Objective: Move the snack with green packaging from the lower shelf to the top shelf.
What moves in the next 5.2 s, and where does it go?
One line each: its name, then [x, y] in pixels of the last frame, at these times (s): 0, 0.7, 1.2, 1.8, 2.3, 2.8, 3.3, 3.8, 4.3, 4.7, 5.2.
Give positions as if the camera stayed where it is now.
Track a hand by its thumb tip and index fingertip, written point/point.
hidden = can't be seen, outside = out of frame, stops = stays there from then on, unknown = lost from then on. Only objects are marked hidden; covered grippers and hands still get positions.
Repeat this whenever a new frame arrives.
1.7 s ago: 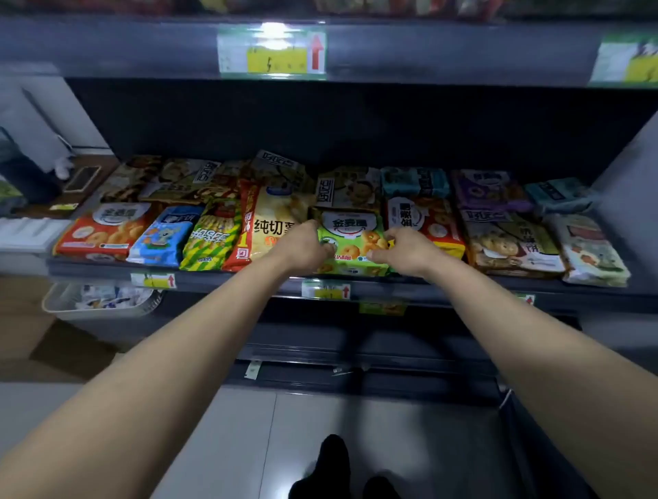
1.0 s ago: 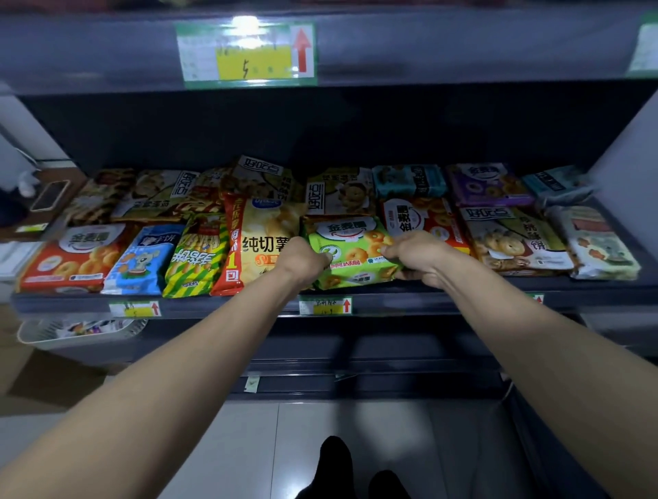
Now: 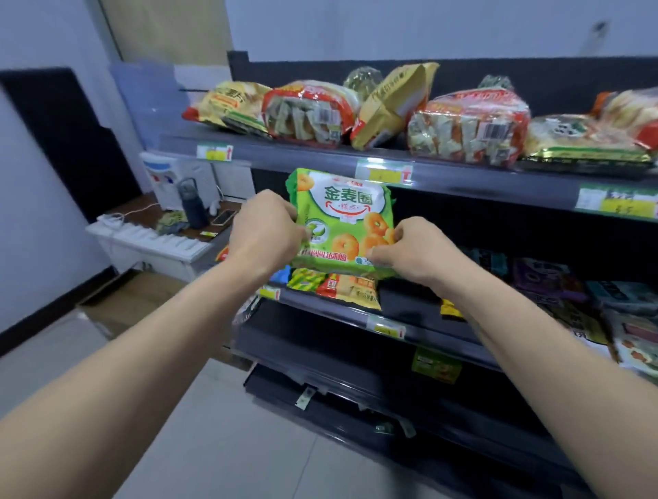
green ring-biscuit pack: [342, 222] [229, 24] [253, 19] [273, 41] [276, 67] [269, 75] [273, 82] [272, 82] [256, 76] stops
yellow and red potato chip bag: [224, 104] [224, 104] [224, 104] [224, 104] [220, 104] [225, 131] [233, 137] [235, 139] [201, 109] stops
large red and clear snack bag: [308, 112] [308, 112] [308, 112] [308, 112] [308, 112] [316, 124] [330, 135] [337, 137] [324, 117] stops
left hand: [310, 229]/[291, 237] [193, 45]/[195, 38] [225, 39]/[231, 33] [246, 55]/[254, 53] [252, 74]/[261, 74] [249, 89]/[254, 89] [252, 95]/[261, 90] [249, 92]/[252, 80] [241, 60]/[245, 49] [239, 73]/[245, 64] [246, 181]/[261, 170]
right hand: [363, 253]/[389, 256] [268, 69]/[271, 72] [277, 47]/[271, 45] [276, 54]/[284, 49] [278, 82]/[287, 82] [280, 94]/[284, 95] [285, 96]/[286, 100] [285, 87]/[286, 90] [267, 59]/[263, 50] [251, 64]/[260, 59] [260, 183]/[279, 177]

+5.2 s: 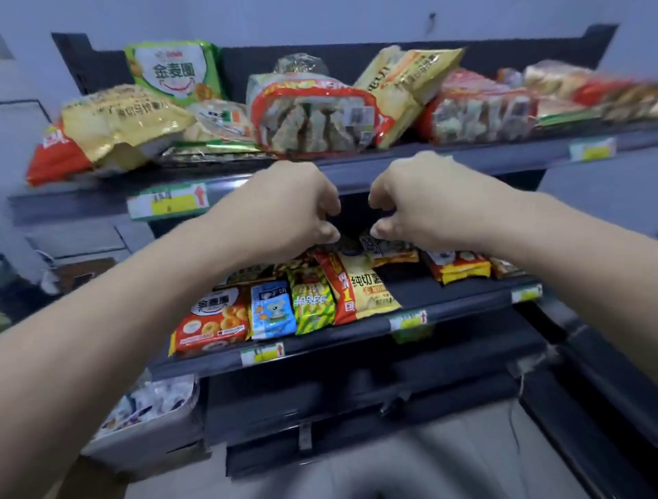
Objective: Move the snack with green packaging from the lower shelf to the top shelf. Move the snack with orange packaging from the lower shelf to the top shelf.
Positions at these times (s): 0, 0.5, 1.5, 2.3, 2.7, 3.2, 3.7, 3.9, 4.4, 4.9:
orange ring-biscuit pack: [212, 319] [210, 319] [207, 318] [182, 331] [185, 336] [174, 63] outside outside [140, 36] [177, 59]
gold and green rice cracker pack: [216, 131] [216, 131] [216, 131] [216, 131] [216, 131] [216, 131] [216, 131] [216, 131] [216, 131] [252, 139]
large red and clear snack bag: [311, 115] [311, 115] [311, 115] [311, 115] [311, 115] [311, 115] [311, 115] [311, 115] [294, 148] [313, 146]
left hand: [342, 228]/[339, 207] [290, 312]/[284, 305] [189, 331]/[179, 335] [157, 351]/[140, 343] [150, 373]/[123, 357] [114, 112]/[41, 54] outside [138, 8]/outside [101, 42]/[88, 24] [170, 84]/[149, 56]
right hand: [366, 225]/[377, 208] [317, 307]/[319, 294] [218, 319]/[229, 318] [209, 337]/[205, 323] [232, 328]/[218, 329] [247, 93]/[227, 57] [201, 12]/outside [201, 11]/outside [172, 63]/[158, 58] [200, 77]/[197, 77]

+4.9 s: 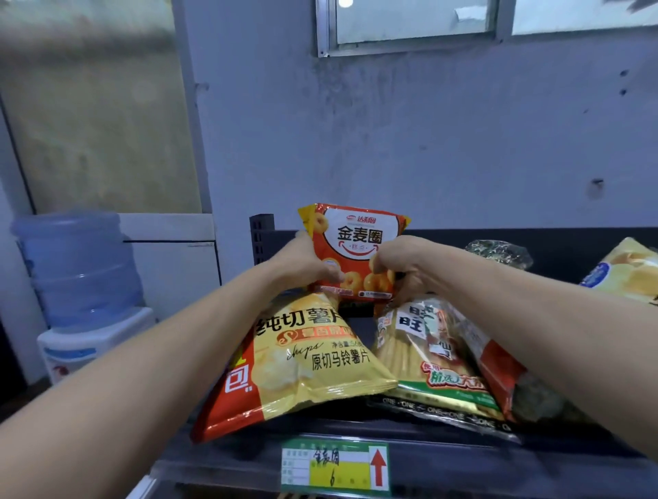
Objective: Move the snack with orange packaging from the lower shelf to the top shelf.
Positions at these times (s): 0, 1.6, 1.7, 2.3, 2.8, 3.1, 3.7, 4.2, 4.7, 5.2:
orange ring-biscuit pack: [355, 252] [344, 273] [345, 274] [344, 275] [350, 278] [351, 279] [369, 289] stops
yellow and red potato chip bag: [293, 362] [275, 364] [276, 365] [280, 366] [285, 363] [289, 363] [283, 365] stops
gold and green rice cracker pack: [432, 355] [429, 364] [429, 365] [442, 371] [462, 369] [455, 367] [447, 381] stops
large red and clear snack bag: [514, 370] [573, 332] [577, 333] [601, 349] stops
left hand: [345, 280]/[328, 247] [310, 294]/[312, 283] [309, 295]/[312, 285] [310, 297]/[315, 287] [315, 296]/[318, 284] [311, 284]/[306, 283] [352, 286]/[360, 272] outside/[572, 494] unknown
right hand: [376, 271]/[368, 266] [374, 286]/[369, 289] [375, 303]/[370, 301] [386, 333]/[382, 309] [396, 313]/[395, 289] [415, 315]/[408, 304] [372, 336]/[377, 320] outside/[616, 479] unknown

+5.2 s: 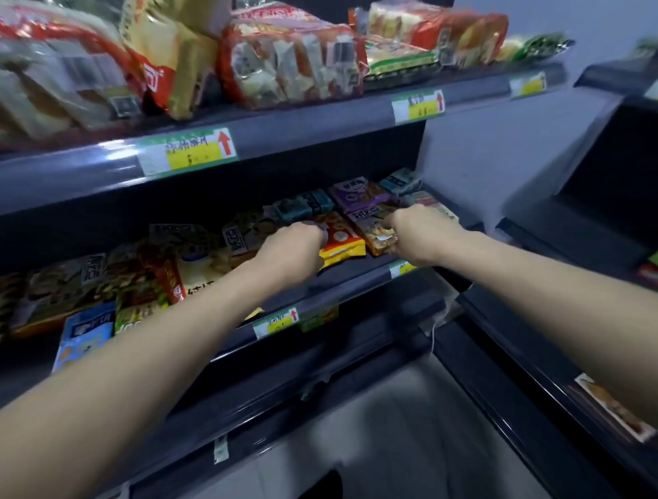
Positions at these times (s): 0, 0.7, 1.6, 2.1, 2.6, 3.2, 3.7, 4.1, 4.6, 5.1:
orange ring-biscuit pack: [336, 239] [336, 239] [317, 249] [304, 256] [195, 322] outside outside outside outside outside
left hand: [315, 258]/[316, 248] [334, 249]/[332, 251] [335, 253]/[320, 263] [312, 270]/[280, 272] [173, 371]/[135, 366] unknown
right hand: [394, 243]/[388, 230] [358, 219]/[344, 207] [335, 236]/[330, 234] [339, 247]/[343, 241] [263, 322]/[255, 303] outside outside outside outside outside

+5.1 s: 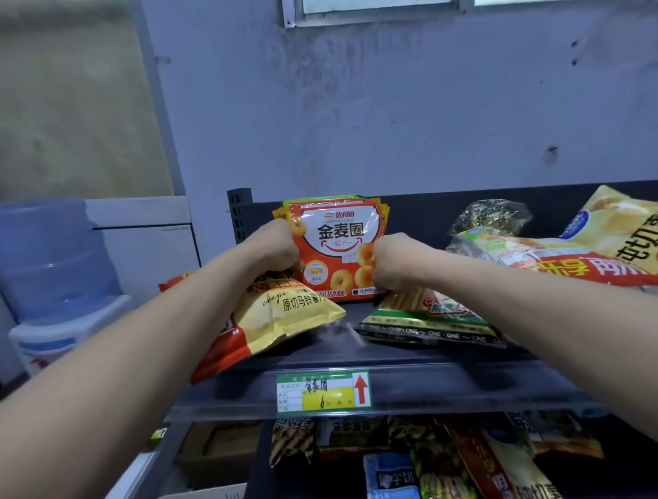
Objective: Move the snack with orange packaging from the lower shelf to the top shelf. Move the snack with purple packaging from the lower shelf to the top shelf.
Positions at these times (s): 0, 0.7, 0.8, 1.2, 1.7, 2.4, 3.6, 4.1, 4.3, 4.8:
orange ring-biscuit pack: [337, 252] [333, 250] [318, 233] stops
yellow and red potato chip bag: [262, 319] [258, 301] stops
left hand: [308, 263]/[299, 251] [293, 236]/[282, 236] [296, 226]/[288, 228] [402, 274]/[400, 265] outside outside outside outside/[645, 397] outside outside
right hand: [382, 267]/[385, 275] [373, 257]/[372, 256] [361, 260]/[358, 256] [412, 303]/[410, 287] outside outside outside outside outside outside

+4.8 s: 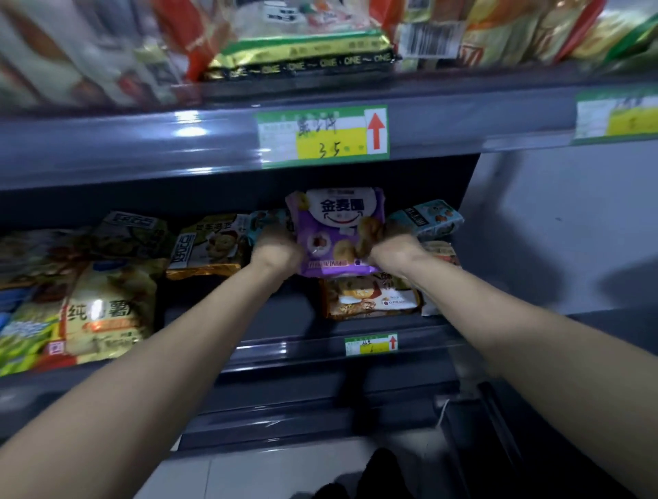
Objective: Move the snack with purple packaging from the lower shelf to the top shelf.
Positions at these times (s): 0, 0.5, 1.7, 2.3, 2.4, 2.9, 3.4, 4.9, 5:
purple ring-biscuit pack: [338, 231] [128, 343] hidden outside outside outside outside outside outside
left hand: [298, 253]/[295, 252] [85, 388]/[59, 367] unknown
right hand: [371, 242]/[376, 240] [186, 365]/[224, 324] unknown

